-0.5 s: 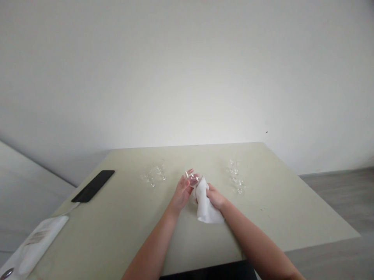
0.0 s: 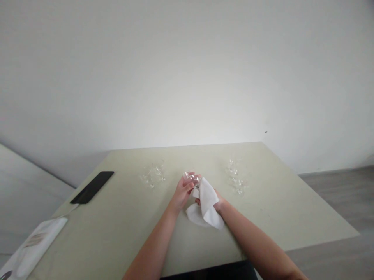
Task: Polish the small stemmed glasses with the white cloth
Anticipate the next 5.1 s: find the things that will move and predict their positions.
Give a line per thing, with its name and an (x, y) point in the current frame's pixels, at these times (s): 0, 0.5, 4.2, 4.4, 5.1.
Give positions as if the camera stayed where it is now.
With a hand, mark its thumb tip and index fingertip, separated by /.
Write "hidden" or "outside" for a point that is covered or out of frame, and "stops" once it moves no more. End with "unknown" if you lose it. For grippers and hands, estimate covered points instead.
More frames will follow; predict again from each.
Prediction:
white cloth: (206, 205) (200, 201) (206, 190) (197, 197) (197, 196)
small clear stemmed glass: (193, 180) (189, 179) (222, 165) stops
small clear stemmed glass: (150, 179) (150, 179) (190, 188) stops
left hand: (193, 184)/(193, 174) (194, 181)/(185, 168) (193, 190)/(190, 179) (190, 188)/(192, 183) (188, 188)/(191, 185)
right hand: (201, 187)/(199, 192) (197, 187)/(194, 186) (200, 187)/(198, 187) (195, 195)/(194, 181) (191, 197)/(193, 183)

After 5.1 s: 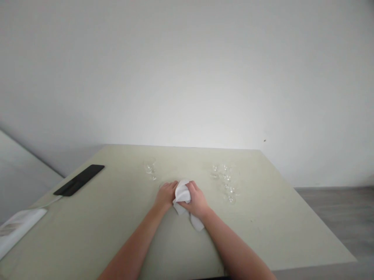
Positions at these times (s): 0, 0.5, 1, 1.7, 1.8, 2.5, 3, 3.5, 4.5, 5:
white cloth: (185, 201) (185, 199) (183, 199) (189, 210) (187, 208) (182, 200) (184, 205) (186, 205) (185, 200) (182, 200)
right hand: (178, 201)/(182, 186) (180, 200)/(182, 187) (178, 201)/(181, 185) (184, 188)/(183, 189) (183, 192)/(182, 191) (178, 202)/(178, 188) (178, 205)/(179, 187) (182, 192)/(182, 190) (191, 184)/(191, 186) (195, 184)/(189, 181)

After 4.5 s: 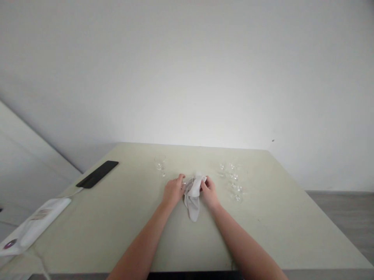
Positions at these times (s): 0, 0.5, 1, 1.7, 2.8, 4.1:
right hand: (199, 181)/(199, 183) (203, 181)/(197, 177) (199, 182)/(201, 183) (199, 183)/(203, 184) (198, 184)/(201, 185) (190, 191)/(190, 186)

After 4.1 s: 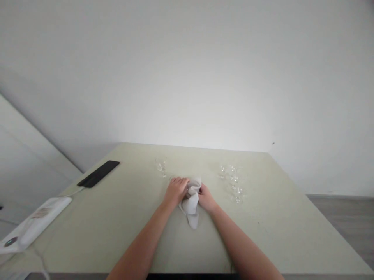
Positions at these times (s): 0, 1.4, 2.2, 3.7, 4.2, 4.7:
white cloth: (192, 201) (197, 212) (199, 199) (195, 210) (192, 213) (193, 213)
small clear stemmed glass: (188, 189) (192, 194) (187, 183) (189, 183) stops
left hand: (186, 186)/(188, 183) (192, 196)/(192, 191) (190, 184)/(185, 176) (191, 185)/(190, 176) (190, 187)/(191, 178) (191, 186)/(191, 175)
right hand: (190, 193)/(190, 188) (197, 197)/(199, 200) (206, 180)/(197, 182) (188, 195)/(188, 192) (186, 197)/(185, 196) (188, 195)/(186, 194)

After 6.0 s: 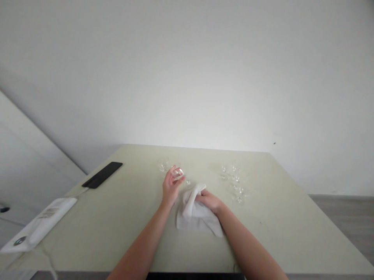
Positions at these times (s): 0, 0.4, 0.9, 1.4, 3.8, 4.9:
white cloth: (195, 211) (193, 233) (194, 236) (195, 240) (198, 194) (196, 188)
small clear stemmed glass: (179, 174) (192, 182) (204, 181) (219, 183) (226, 181) (226, 181)
small clear stemmed glass: (163, 168) (163, 168) (163, 168) (163, 168) (163, 168) (187, 185)
left hand: (185, 178)/(177, 167) (195, 188)/(190, 174) (200, 197)/(204, 191) (209, 201)/(217, 195) (181, 183)/(181, 176) (187, 186)/(187, 182)
right hand: (191, 200)/(188, 201) (188, 222)/(185, 223) (189, 226)/(188, 227) (189, 232)/(188, 229) (218, 179)/(196, 180) (194, 194)/(189, 187)

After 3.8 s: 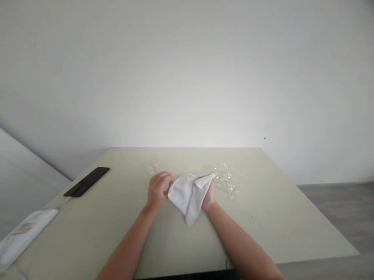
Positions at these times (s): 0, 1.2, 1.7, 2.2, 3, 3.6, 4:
white cloth: (190, 194) (188, 189) (187, 190) (190, 203) (189, 207) (186, 206) (185, 206)
small clear stemmed glass: (153, 170) (179, 187) (177, 191) (180, 189) (184, 191) (182, 191) (181, 192)
left hand: (172, 185)/(172, 178) (179, 187)/(179, 183) (182, 198)/(180, 196) (180, 191)/(178, 187) (183, 188)/(185, 184) (180, 189)/(183, 183) (180, 191)/(181, 186)
right hand: (209, 178)/(188, 180) (185, 195)/(180, 189) (196, 182)/(179, 188) (180, 197)/(183, 184) (187, 184)/(184, 187) (182, 193)/(186, 186) (182, 200)/(181, 185)

